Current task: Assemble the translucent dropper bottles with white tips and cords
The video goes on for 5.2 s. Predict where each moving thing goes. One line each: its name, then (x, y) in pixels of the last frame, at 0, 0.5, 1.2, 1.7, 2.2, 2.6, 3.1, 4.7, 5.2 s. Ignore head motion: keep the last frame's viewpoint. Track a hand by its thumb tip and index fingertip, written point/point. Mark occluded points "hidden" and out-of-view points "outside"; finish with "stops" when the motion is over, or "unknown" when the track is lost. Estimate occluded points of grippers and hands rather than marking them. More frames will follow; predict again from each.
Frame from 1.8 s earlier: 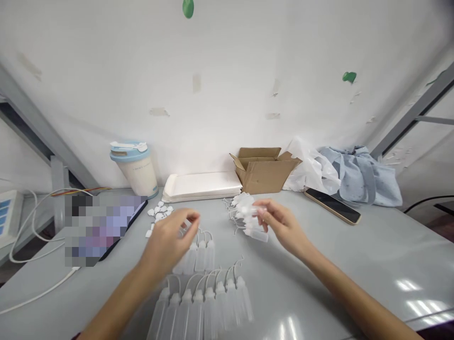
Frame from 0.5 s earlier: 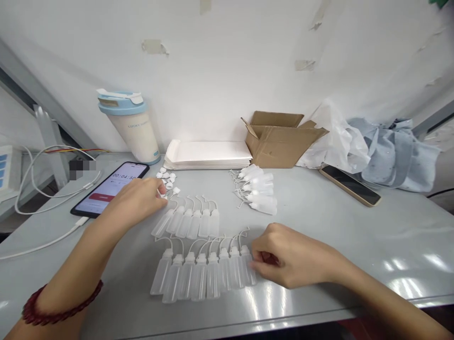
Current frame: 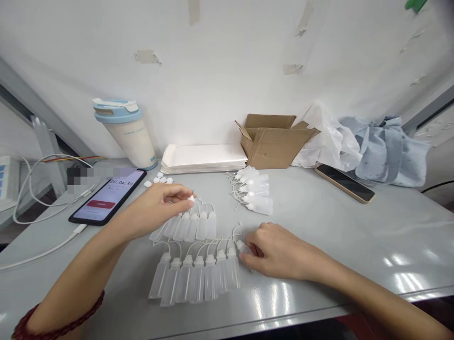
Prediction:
translucent dropper bottle with cord: (244, 252) (245, 224) (239, 217) (240, 216) (239, 220) (242, 219) (240, 217) (245, 226) (248, 219)
small white dropper tip: (192, 199) (235, 218) (225, 214) (226, 214) (226, 217) (228, 215) (226, 216) (233, 226) (233, 219)
left hand: (194, 201)/(196, 201) (232, 220)/(235, 214) (228, 213)/(226, 217) (227, 215)/(226, 214) (229, 212)/(222, 235) (227, 212)/(226, 232) (224, 205)/(219, 229) (233, 225)/(233, 239) (234, 215)/(233, 239)
right hand: (246, 252)/(265, 260) (242, 228)/(245, 225) (247, 223)/(239, 213) (244, 217)/(239, 216) (244, 221)/(237, 219) (246, 211)/(240, 219) (247, 217)/(241, 216) unknown

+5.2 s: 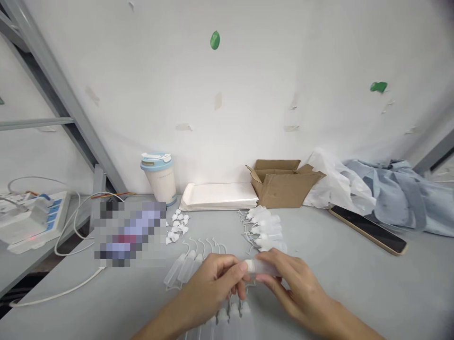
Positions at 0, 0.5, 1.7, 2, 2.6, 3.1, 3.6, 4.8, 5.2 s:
translucent dropper bottle with cord: (261, 268) (265, 258) (258, 265) (278, 231) (273, 234) hidden hidden hidden hidden
translucent dropper bottle with cord: (247, 323) (247, 323) (247, 323) (247, 323) (247, 323) (248, 332) (252, 301) (256, 277) (259, 273)
small white dropper tip: (246, 266) (253, 256) (247, 265) hidden hidden hidden hidden hidden hidden
small white dropper tip: hidden hidden hidden hidden (183, 225) (202, 226) (239, 271) (242, 270) (244, 270)
left hand: (247, 262)/(247, 291) (249, 267)/(248, 263) (245, 273)/(251, 271) (198, 225)/(201, 225) (188, 230)/(183, 233) (205, 224)/(199, 233) (247, 276)/(240, 274) (247, 271)/(243, 287) (247, 276)/(254, 271)
right hand: (261, 273)/(255, 261) (264, 246)/(277, 271) (260, 258)/(258, 277) (274, 234)/(267, 228) (270, 231)/(266, 226) (251, 338)/outside (252, 306)/(266, 314) (258, 282)/(261, 281) (255, 283)/(262, 277)

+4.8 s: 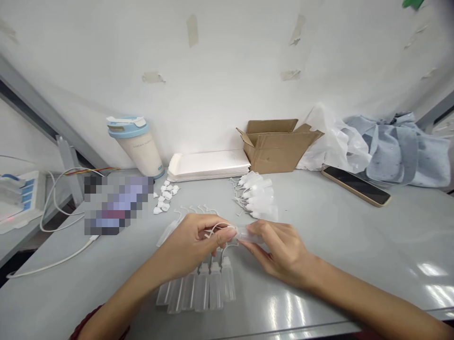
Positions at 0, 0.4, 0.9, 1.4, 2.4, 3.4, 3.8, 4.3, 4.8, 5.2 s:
translucent dropper bottle with cord: (245, 234) (249, 230) (251, 234) (253, 231) (250, 229) (244, 226) (244, 233) (259, 194) (260, 185) hidden
left hand: (235, 230)/(233, 244) (237, 234)/(243, 229) (238, 236)/(240, 238) (238, 233)/(232, 249) (242, 236)/(231, 252) (234, 226)/(228, 247) (239, 232)/(236, 249) (180, 195)/(181, 193) (157, 202)/(166, 201) (154, 203)/(155, 204)
right hand: (247, 239)/(251, 238) (244, 240)/(251, 234) (243, 241)/(250, 239) (242, 239)/(252, 241) (251, 229)/(245, 234) (245, 227)/(255, 244) (245, 242)/(241, 233) (261, 203)/(251, 190) (267, 190)/(258, 183) (260, 209)/(256, 211)

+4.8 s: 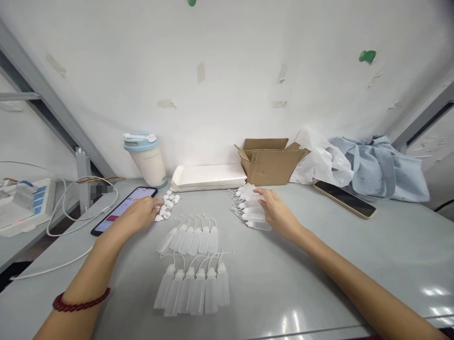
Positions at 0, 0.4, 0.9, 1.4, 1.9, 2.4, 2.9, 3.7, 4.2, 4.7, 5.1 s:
translucent dropper bottle with cord: (223, 285) (223, 285) (228, 276) (238, 231) (233, 243) (240, 235) stops
small white dropper tip: hidden (156, 209) (210, 218) (219, 222) (226, 227) (227, 229) (229, 229) (229, 233) (230, 233) (233, 235) (233, 237)
left hand: (160, 209)/(168, 209) (158, 210)/(158, 211) (214, 222)/(213, 214) (223, 222)/(221, 218) (228, 229)/(228, 226) (228, 232)/(228, 228) (230, 228)/(231, 238) (234, 237)/(234, 244) (233, 229)/(225, 255) (236, 232)/(232, 254) (238, 239)/(228, 261)
right hand: (261, 200)/(254, 194) (254, 217)/(250, 218) (227, 295)/(229, 297) (240, 246)/(233, 246) (242, 257)/(239, 261) (243, 232)/(248, 232) (243, 229)/(249, 228) (243, 226)/(247, 227) (243, 240)/(238, 233) (247, 231)/(240, 232) (246, 228)/(239, 236)

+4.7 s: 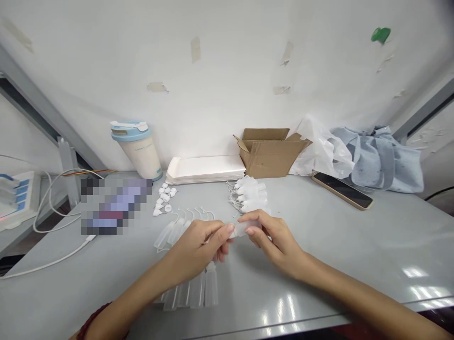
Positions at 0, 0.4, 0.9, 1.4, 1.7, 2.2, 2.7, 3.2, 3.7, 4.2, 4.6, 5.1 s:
translucent dropper bottle with cord: (243, 229) (242, 228) (242, 234) (243, 228) (240, 221) (255, 182) hidden hidden hidden hidden hidden hidden
translucent dropper bottle with cord: (211, 286) (211, 286) (211, 286) (211, 286) (211, 286) (211, 286) (211, 286) (219, 273) (237, 228) (238, 232) (238, 239) (239, 233)
small white dropper tip: hidden hidden hidden hidden hidden hidden hidden (173, 201) (215, 219) (225, 226) (226, 233) (229, 230)
left hand: (235, 227)/(231, 248) (237, 233)/(227, 255) (234, 244)/(226, 253) (231, 237)/(227, 244) (226, 226)/(226, 234) (164, 197)/(167, 197) (171, 208)/(175, 210) (176, 203)/(172, 207) (223, 221)/(217, 219) (231, 231)/(228, 229) (234, 235)/(226, 246) (231, 226)/(218, 249)
right hand: (247, 225)/(239, 226) (246, 222)/(238, 230) (241, 217)/(255, 236) (241, 212)/(256, 231) (247, 217)/(241, 224) (262, 185)/(256, 173) (226, 243)/(214, 234) (221, 299)/(223, 296) (243, 246)/(240, 249) (244, 226)/(245, 233) (239, 232)/(243, 237) (241, 222)/(244, 231)

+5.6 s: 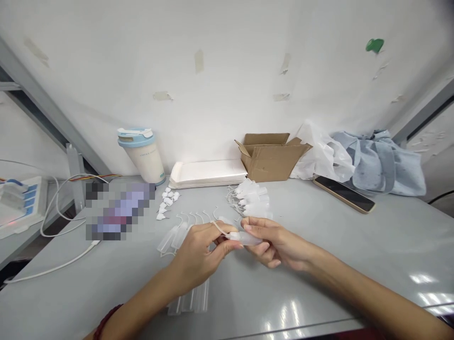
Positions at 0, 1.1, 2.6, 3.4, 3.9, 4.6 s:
translucent dropper bottle with cord: (246, 238) (246, 234) (258, 214) hidden hidden hidden
translucent dropper bottle with cord: (226, 223) (226, 223) (230, 222) (234, 221) (235, 224) (238, 231)
small white dropper tip: hidden hidden (163, 218) (224, 213) (226, 217) (227, 223)
left hand: (241, 241)/(240, 239) (236, 233)/(226, 259) (159, 220)/(164, 219) (225, 213)/(225, 209) (228, 218)/(223, 211) (229, 222)/(223, 195)
right hand: (244, 227)/(253, 234) (243, 234)/(236, 237) (231, 233)/(226, 231) (238, 226)/(243, 228) (239, 223)/(247, 226) (240, 228)/(248, 225)

